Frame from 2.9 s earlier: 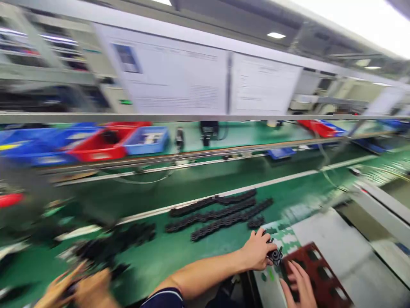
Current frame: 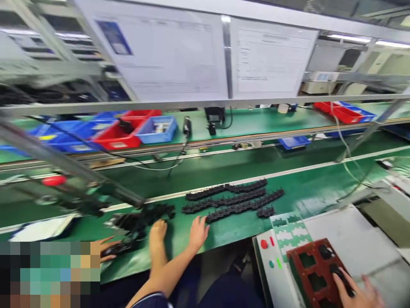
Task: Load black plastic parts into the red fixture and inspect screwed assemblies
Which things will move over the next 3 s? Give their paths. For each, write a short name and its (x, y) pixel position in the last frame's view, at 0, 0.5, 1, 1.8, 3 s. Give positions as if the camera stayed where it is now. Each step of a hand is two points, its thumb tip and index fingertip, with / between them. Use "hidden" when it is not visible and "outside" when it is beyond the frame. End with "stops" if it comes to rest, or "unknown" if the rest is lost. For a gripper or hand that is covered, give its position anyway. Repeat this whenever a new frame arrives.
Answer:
black plastic pump head: hidden (210, 216) (266, 249) (318, 277) (305, 260)
left hand: (205, 226)/(205, 218) (217, 218)/(217, 211) (257, 251)/(266, 242) (326, 295)/(361, 307) (283, 225)/(282, 223)

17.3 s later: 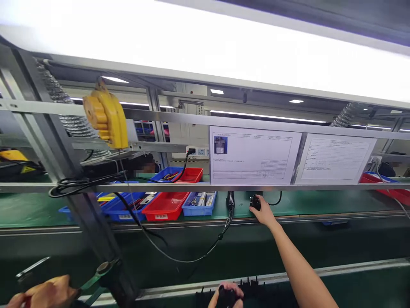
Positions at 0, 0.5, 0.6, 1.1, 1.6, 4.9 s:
black ribbed pump assembly: (255, 203) outside outside outside hidden hidden
right hand: (254, 209)/(255, 196) outside outside unknown

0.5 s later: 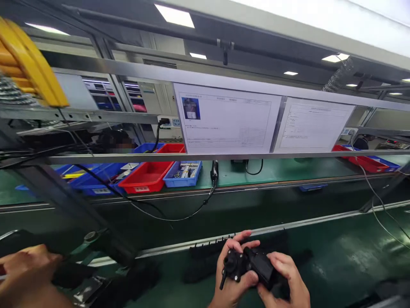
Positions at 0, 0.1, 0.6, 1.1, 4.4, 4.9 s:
black pump assembly with nozzle: (233, 265) (245, 287) outside outside outside outside
black ribbed pump assembly: (263, 268) (277, 291) outside outside hidden hidden
left hand: (254, 272)/(242, 256) (274, 307)/(255, 279) outside unknown
right hand: (262, 276)/(269, 263) (276, 302)/(288, 292) outside unknown

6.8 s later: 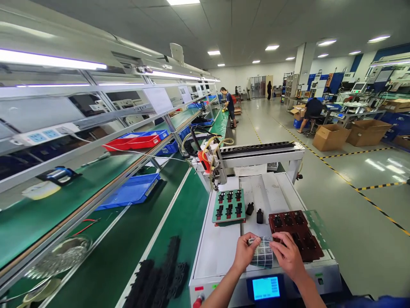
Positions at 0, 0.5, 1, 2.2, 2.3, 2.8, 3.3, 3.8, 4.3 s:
black ribbed pump assembly: (285, 246) (285, 246) (285, 246) (285, 246) (278, 248) (268, 252) stops
sheet of labels: (262, 252) (265, 255) (267, 252) (266, 249) (262, 234) stops
left hand: (262, 239)/(259, 244) (264, 241)/(260, 247) (260, 237)/(260, 243) (272, 251)/(270, 240) (276, 257)/(278, 246) (275, 270)/(265, 244) (275, 265)/(267, 241) (274, 266)/(264, 242) (274, 270)/(262, 245)
right hand: (274, 246)/(270, 244) (274, 246)/(270, 241) (274, 244)/(274, 229) (288, 238)/(299, 222) (287, 232)/(307, 217) (290, 244)/(303, 222) (280, 254)/(291, 224) (278, 257)/(288, 227) (276, 258)/(293, 229)

